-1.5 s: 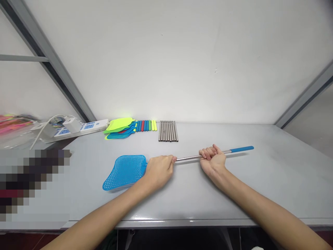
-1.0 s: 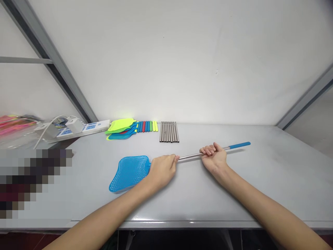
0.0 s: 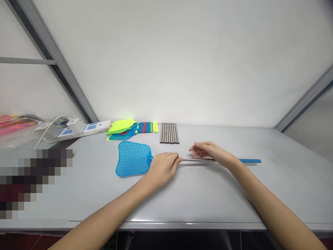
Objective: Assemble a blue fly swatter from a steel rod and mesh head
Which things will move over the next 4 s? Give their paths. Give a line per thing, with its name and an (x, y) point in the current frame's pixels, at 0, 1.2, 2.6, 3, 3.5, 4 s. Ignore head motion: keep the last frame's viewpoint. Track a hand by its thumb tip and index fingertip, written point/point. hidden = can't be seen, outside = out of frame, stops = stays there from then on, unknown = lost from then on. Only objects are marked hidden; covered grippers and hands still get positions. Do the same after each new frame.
blue fly swatter with steel rod: (187, 160) (188, 170) (190, 162) stops
left hand: (182, 159)/(176, 164) (184, 170)/(179, 174) (183, 162)/(179, 166) stops
right hand: (197, 142)/(192, 152) (190, 169)/(191, 178) (197, 164)/(203, 172) (196, 164)/(202, 172) stops

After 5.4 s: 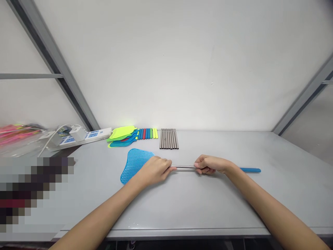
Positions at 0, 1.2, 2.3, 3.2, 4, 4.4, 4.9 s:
blue fly swatter with steel rod: (188, 167) (192, 174) (192, 174) (193, 173) (190, 172) (190, 168) (191, 167)
left hand: (176, 168)/(167, 171) (180, 176)/(171, 178) (183, 176)/(172, 178) (182, 173)/(173, 179) (183, 172)/(172, 178) (181, 170)/(172, 175) (180, 168)/(171, 174)
right hand: (196, 167)/(203, 173) (197, 177)/(201, 176) (191, 172)/(199, 181) (192, 169)/(196, 182) (194, 176)/(197, 181) (200, 170)/(205, 172) (201, 168)/(204, 171)

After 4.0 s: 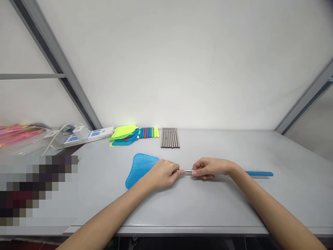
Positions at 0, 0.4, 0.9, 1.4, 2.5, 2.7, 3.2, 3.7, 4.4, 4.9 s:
blue fly swatter with steel rod: (191, 171) (191, 167) (192, 166) (190, 168) (191, 173) (191, 175) (192, 177) (194, 174) (197, 167) (198, 162)
left hand: (184, 171)/(173, 177) (182, 169)/(173, 174) (181, 167)/(172, 173) (179, 169)/(169, 174) (182, 175)/(173, 176) (183, 176)/(173, 178) (184, 179)/(175, 180) (187, 176)/(176, 179) (186, 171)/(186, 165) (163, 143)/(156, 134)
right hand: (195, 175)/(198, 180) (201, 169)/(206, 171) (202, 167)/(206, 171) (197, 168)/(205, 175) (195, 173)/(204, 178) (194, 174)/(203, 179) (192, 177)/(202, 181) (194, 173)/(203, 180) (199, 166)/(207, 175) (202, 160)/(208, 171)

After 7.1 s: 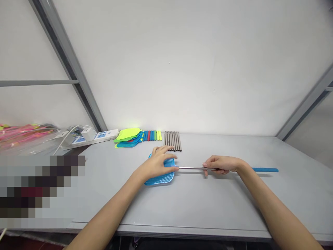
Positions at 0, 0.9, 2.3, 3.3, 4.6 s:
blue fly swatter with steel rod: (201, 168) (199, 171) (197, 174) (198, 169) (198, 171)
left hand: (178, 169)/(178, 160) (179, 174)/(173, 179) (183, 175)/(176, 179) (178, 169)/(170, 175) (172, 171)/(174, 176)
right hand: (205, 165)/(207, 176) (203, 173)/(206, 180) (199, 173)/(205, 183) (208, 172)/(211, 174) (204, 173)/(212, 175)

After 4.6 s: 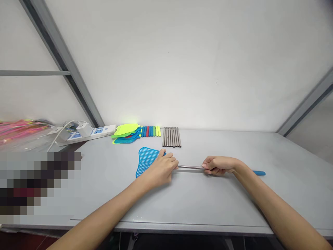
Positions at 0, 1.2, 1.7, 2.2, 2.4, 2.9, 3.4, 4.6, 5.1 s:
left hand: (171, 168)/(173, 172) (185, 171)/(180, 178) (177, 165)/(169, 169) (175, 164)/(168, 170) (175, 165)/(169, 170) (177, 166)/(170, 172) (179, 167)/(172, 174) (183, 173)/(176, 179) (184, 174)/(177, 179)
right hand: (204, 170)/(213, 171) (204, 169)/(205, 173) (209, 167)/(211, 170) (209, 165)/(211, 172) (208, 165)/(211, 173) (207, 164)/(215, 173) (204, 166)/(213, 172) (197, 171)/(204, 179) (197, 170)/(204, 180)

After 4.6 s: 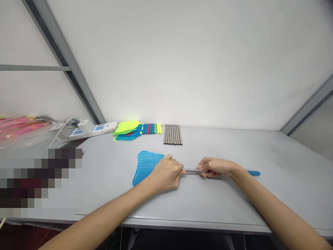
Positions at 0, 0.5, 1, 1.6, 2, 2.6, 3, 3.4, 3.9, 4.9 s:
blue fly swatter with steel rod: (196, 170) (196, 170) (196, 170) (195, 170) (195, 169) (196, 164) (196, 163) (196, 165) (198, 163) (199, 164)
left hand: (184, 171)/(177, 177) (185, 172)/(177, 176) (186, 171)/(176, 176) (185, 171)/(175, 177) (186, 169)/(175, 176) (183, 166)/(175, 170) (181, 166)/(176, 170) (183, 168)/(181, 172) (182, 167)/(180, 169) (175, 167)/(173, 169)
right hand: (198, 169)/(205, 177) (198, 168)/(205, 178) (197, 167)/(202, 178) (197, 166)/(200, 178) (201, 171)/(201, 175) (209, 169)/(207, 170) (208, 167)/(206, 169) (207, 168)/(206, 171) (211, 166)/(210, 169) (213, 165)/(213, 169)

